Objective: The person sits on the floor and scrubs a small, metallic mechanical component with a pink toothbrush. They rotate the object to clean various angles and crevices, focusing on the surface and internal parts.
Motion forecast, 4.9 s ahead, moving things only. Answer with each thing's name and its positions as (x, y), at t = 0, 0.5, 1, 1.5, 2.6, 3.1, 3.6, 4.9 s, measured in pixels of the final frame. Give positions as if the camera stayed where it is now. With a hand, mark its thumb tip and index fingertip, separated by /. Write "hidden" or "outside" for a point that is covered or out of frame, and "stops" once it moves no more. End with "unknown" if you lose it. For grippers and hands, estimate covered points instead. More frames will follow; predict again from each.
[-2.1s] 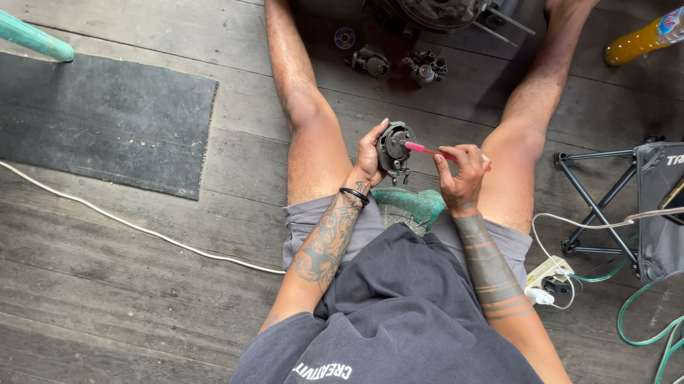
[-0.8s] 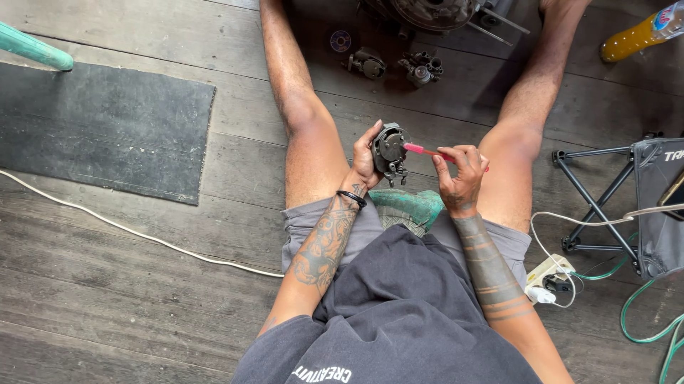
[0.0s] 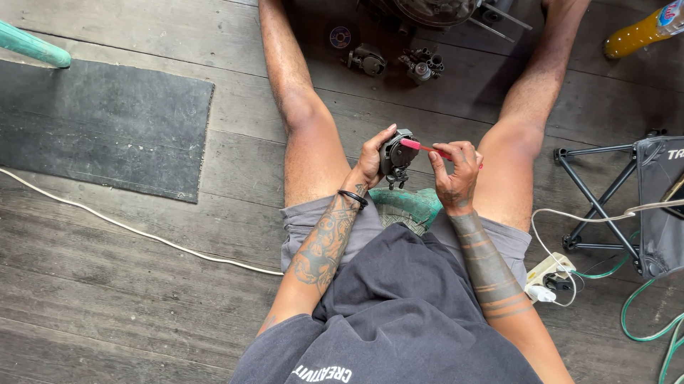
pink toothbrush: (433, 149) (419, 163) (428, 155) (423, 154) (420, 155) (423, 151) (428, 150) (431, 148)
left hand: (394, 128)/(405, 134) (384, 122)/(400, 127) (381, 120)/(399, 123) (382, 121)/(397, 125) (384, 122)/(398, 124) (387, 122)/(400, 126) stops
right hand: (430, 152)/(434, 147) (416, 164)/(423, 157) (426, 157)/(430, 152) (424, 157)/(427, 152) (423, 158)/(423, 156) (429, 156)/(428, 155) (432, 154)/(432, 154) (435, 152)/(434, 153)

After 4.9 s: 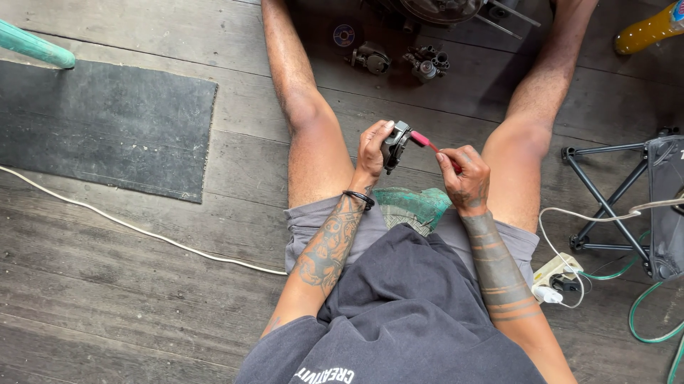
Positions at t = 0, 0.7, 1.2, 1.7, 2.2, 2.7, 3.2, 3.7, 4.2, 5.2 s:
round grey metal mechanical part: (395, 146) (390, 146) (397, 148) (397, 148) (395, 146) (399, 152) (403, 156) (402, 152) (408, 161) (352, 141)
pink toothbrush: (435, 148) (424, 158) (437, 149) (436, 149) (439, 147) (441, 149) (424, 159) (450, 138) (424, 151) (350, 123)
left hand: (394, 124)/(401, 135) (381, 119)/(392, 123) (390, 125)/(398, 134) (383, 122)/(398, 123) (382, 122)/(396, 120) (391, 124)/(406, 127) (402, 131)/(412, 136) (395, 124)/(405, 128) (406, 134)/(420, 136) (339, 123)/(363, 114)
right hand: (440, 152)/(438, 153) (428, 160)/(428, 160) (440, 152)/(441, 151) (439, 152)/(437, 153) (441, 149)/(445, 147) (442, 151)/(444, 147) (424, 160)/(426, 154) (454, 142)/(455, 140) (398, 179)/(425, 145) (335, 153)/(358, 131)

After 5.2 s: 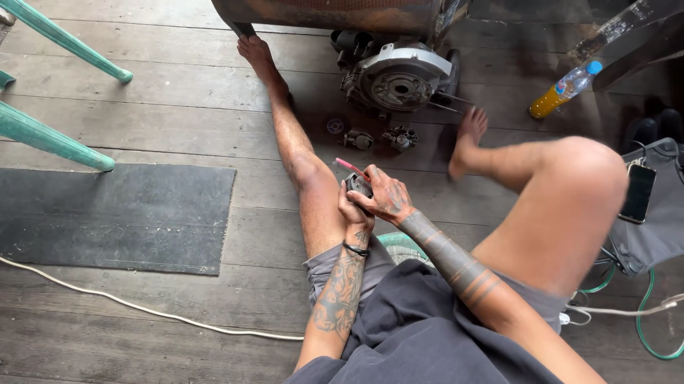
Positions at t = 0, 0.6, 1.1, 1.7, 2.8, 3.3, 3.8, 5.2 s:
round grey metal mechanical part: (358, 191) (380, 178) (401, 88) (404, 57) (399, 68) (394, 72) stops
pink toothbrush: (358, 172) (461, 62) outside (468, 5) (453, 8) (443, 27) (439, 27) (452, 14)
left hand: (344, 183)/(361, 174) (358, 162)/(383, 159) (390, 40)/(417, 67) (390, 18)/(412, 26) (391, 23)/(411, 39) (389, 17)/(408, 38) (391, 26)/(408, 42) (384, 30)/(405, 46)
right hand: (350, 194)/(365, 178) (473, 78)/(460, 84) outside outside/(476, 5) outside (441, 17)/(446, 16) (434, 24)/(442, 19) (452, 6)/(458, 3)

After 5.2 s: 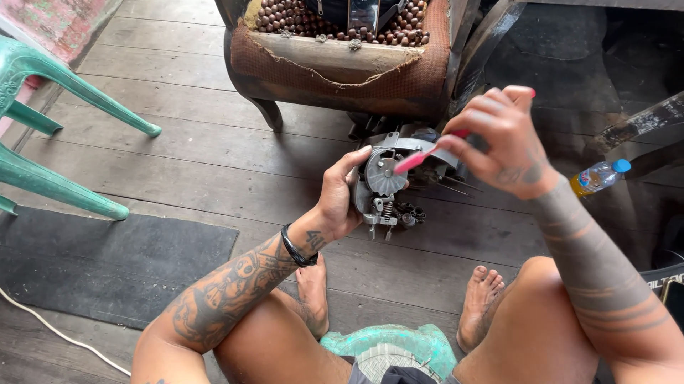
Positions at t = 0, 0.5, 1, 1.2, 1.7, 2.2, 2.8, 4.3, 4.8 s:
pink toothbrush: (437, 147) (431, 165) (442, 147) (444, 145) (441, 147) (436, 148) (428, 151) (442, 148) (437, 150)
right hand: (437, 142)/(446, 136) (425, 162)/(435, 155) (440, 144)/(451, 136) (441, 141)/(453, 134) (440, 141)/(449, 135) (432, 144)/(442, 135) (423, 149)/(433, 141) (439, 144)/(452, 135) (435, 144)/(447, 136)

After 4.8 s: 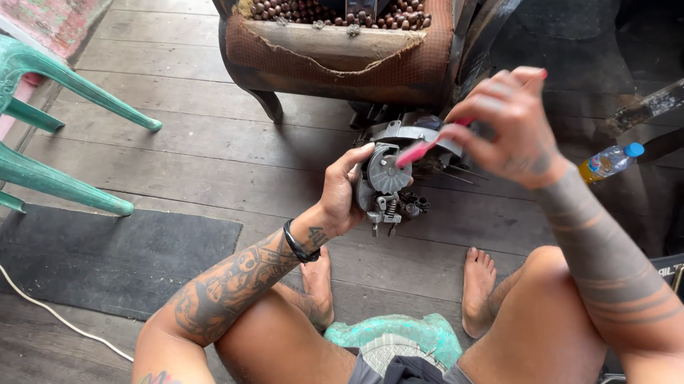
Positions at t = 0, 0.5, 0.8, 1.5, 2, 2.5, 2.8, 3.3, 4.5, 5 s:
pink toothbrush: (438, 140) (433, 151) (439, 141) (432, 154) (437, 137) (430, 157) (432, 152) (438, 131) (428, 159) (438, 143)
right hand: (436, 133)/(449, 125) (428, 153)/(445, 137) (434, 137)/(452, 127) (424, 154)/(444, 141) (430, 134)/(447, 127) (421, 156)/(440, 143) (426, 152)/(445, 139) (435, 126)/(451, 120) (420, 153)/(439, 146) (433, 139)/(451, 129)

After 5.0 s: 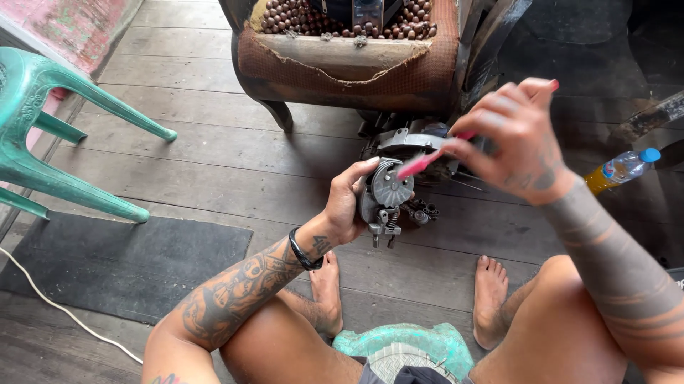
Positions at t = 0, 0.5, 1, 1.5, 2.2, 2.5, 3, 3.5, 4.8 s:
pink toothbrush: (442, 150) (430, 166) (444, 144) (433, 164) (442, 147) (436, 154) (432, 165) (440, 146) (441, 154)
left hand: (375, 159)/(407, 173) (374, 156)/(401, 171) (373, 156)/(404, 164) (372, 157)/(403, 171) (377, 154)/(401, 169) (376, 154)/(399, 170) (377, 156)/(399, 171) (380, 155)/(404, 168) (388, 165)/(409, 183)
right hand: (437, 147)/(455, 136) (424, 161)/(441, 154) (438, 142)/(456, 136) (427, 166)/(443, 157) (438, 141)/(448, 135) (430, 147)/(442, 141) (427, 159)/(442, 150) (438, 137)/(449, 134) (439, 150)/(449, 141)

